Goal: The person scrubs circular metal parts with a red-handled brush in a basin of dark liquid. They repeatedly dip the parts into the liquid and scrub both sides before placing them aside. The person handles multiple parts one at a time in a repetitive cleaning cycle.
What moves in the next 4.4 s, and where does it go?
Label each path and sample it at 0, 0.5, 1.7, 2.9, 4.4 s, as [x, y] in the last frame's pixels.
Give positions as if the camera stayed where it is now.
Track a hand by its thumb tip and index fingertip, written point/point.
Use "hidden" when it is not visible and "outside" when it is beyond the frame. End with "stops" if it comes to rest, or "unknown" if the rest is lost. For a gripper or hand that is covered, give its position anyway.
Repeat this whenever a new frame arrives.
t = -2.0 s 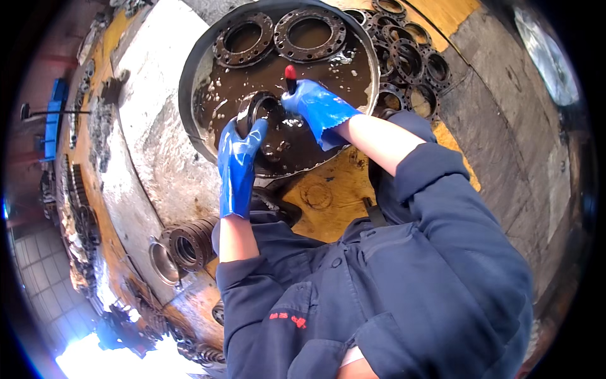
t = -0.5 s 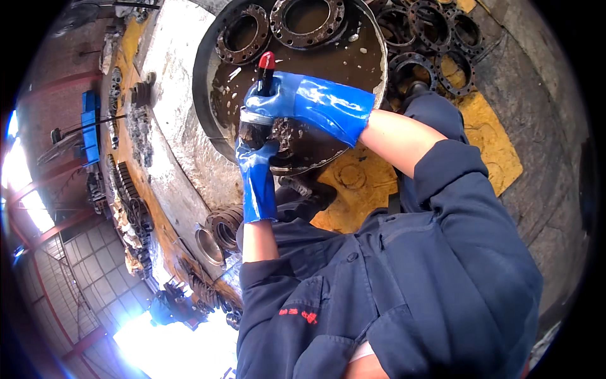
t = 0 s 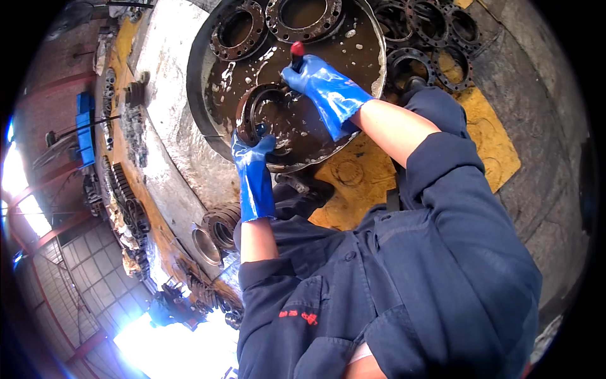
red-tipped cleaning brush: [295, 72] [253, 103] [287, 107] [289, 109] [258, 70]
dark metal flange ring: [266, 118] [262, 137] [271, 121] [267, 122] [267, 126]
left hand: [270, 136]/[255, 122] [265, 139]/[253, 123] [233, 111]/[245, 106] [232, 110]/[246, 103] [217, 115]/[238, 104]
right hand: [287, 74]/[294, 76] [242, 112]/[248, 114] [290, 115]/[284, 105] [294, 114]/[283, 104] [252, 81]/[261, 83]

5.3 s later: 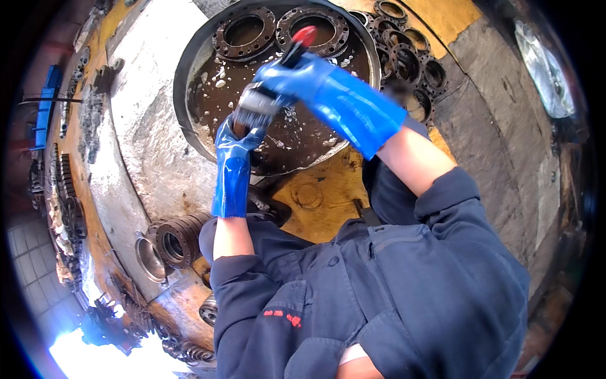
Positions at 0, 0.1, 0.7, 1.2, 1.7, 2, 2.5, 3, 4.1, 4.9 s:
red-tipped cleaning brush: [273, 78] [255, 96] [300, 76] [290, 63] [260, 82] [294, 75] [261, 77] [286, 76] [244, 107] [270, 71]
dark metal flange ring: [254, 128] [252, 141] [261, 129] [247, 129] [243, 131] [251, 127] [244, 133] [252, 123] [240, 155] [242, 131]
left hand: [260, 129]/[252, 113] [253, 128]/[245, 117] [266, 104]/[259, 93] [237, 122]/[232, 108] [256, 137]/[246, 119] [254, 144]/[244, 127] [250, 141]/[239, 127] [253, 137]/[240, 123] [241, 140]/[232, 129] [236, 135]/[218, 126]
right hand: [261, 75]/[265, 85] [244, 92]/[256, 108] [297, 76]/[296, 81] [283, 54]/[284, 66] [256, 73]/[254, 86] [282, 75]/[285, 81] [252, 76]/[253, 85] [280, 73]/[280, 80] [237, 106]/[239, 110] [258, 69]/[261, 83]

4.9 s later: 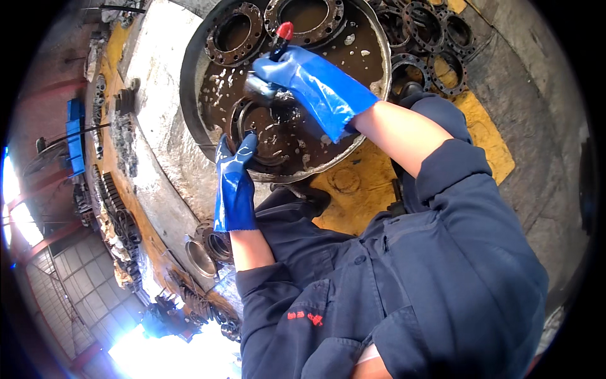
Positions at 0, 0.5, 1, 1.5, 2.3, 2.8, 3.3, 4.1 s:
red-tipped cleaning brush: [270, 68] [297, 71] [278, 100] [291, 124] [280, 130] [268, 136] [294, 103] [257, 76]
left hand: [253, 138]/[236, 129] [251, 129]/[244, 119] [226, 122]/[242, 117] [228, 122]/[243, 117] [225, 125]/[237, 114] [228, 129]/[234, 116] [224, 124]/[238, 116] [214, 126]/[240, 114]
right hand: [255, 69]/[264, 82] [287, 72]/[293, 82] [276, 107]/[259, 106] [285, 133]/[298, 136] [274, 136]/[283, 136] [260, 140]/[248, 131] [294, 113]/[288, 102] [252, 88]/[260, 93]

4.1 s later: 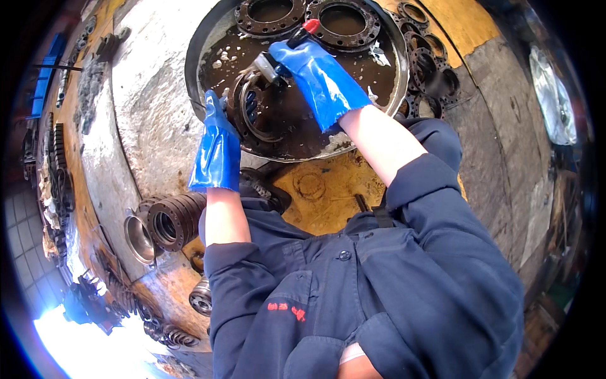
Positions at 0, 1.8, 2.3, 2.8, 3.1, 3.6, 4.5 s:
red-tipped cleaning brush: [280, 55] [316, 61] [318, 36] [306, 45] [314, 68] [303, 52] [283, 106]
dark metal flange ring: [258, 109] [272, 107] [263, 108] [266, 108] [273, 103] [265, 104] [265, 110]
left hand: [205, 93]/[233, 91] [290, 89]/[280, 86] [269, 124]/[261, 102] [273, 127]/[264, 107] [275, 113]/[264, 95] [262, 107]/[252, 95] [231, 91]/[244, 93]
right hand: [273, 63]/[275, 72] [312, 62]/[314, 63] [308, 32]/[307, 49] [296, 40]/[298, 52] [312, 59]/[315, 66] [293, 47]/[292, 59] [274, 105]/[269, 91]

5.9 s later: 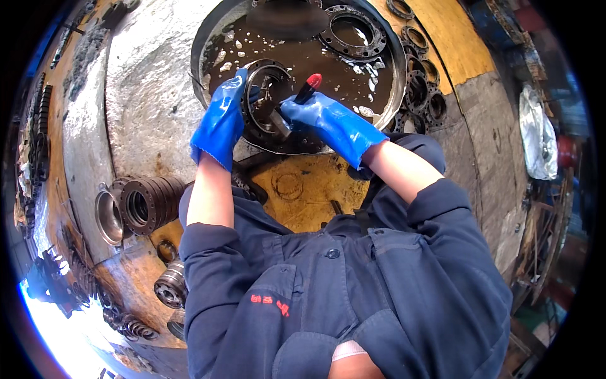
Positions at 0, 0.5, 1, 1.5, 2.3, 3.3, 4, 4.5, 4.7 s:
red-tipped cleaning brush: [292, 106] [283, 101] [301, 86] [292, 50] [323, 85] [300, 83] [301, 87] [296, 83] [295, 83]
dark metal flange ring: [267, 100] [264, 101] [261, 101] [257, 101] [274, 95] [299, 111] [310, 114] [318, 113] [317, 113]
left hand: [241, 75]/[248, 75] [239, 77]/[243, 73] [224, 66]/[243, 71] [215, 71]/[237, 76] [268, 84]/[272, 84] [313, 100]/[301, 93] [324, 106]/[309, 98] [332, 104]/[318, 101] [333, 104]/[318, 103]
right hand: [285, 107]/[287, 118] [283, 99]/[261, 93] [291, 95]/[286, 88] [288, 56]/[288, 64] [313, 87]/[315, 92] [309, 108]/[298, 95] stops

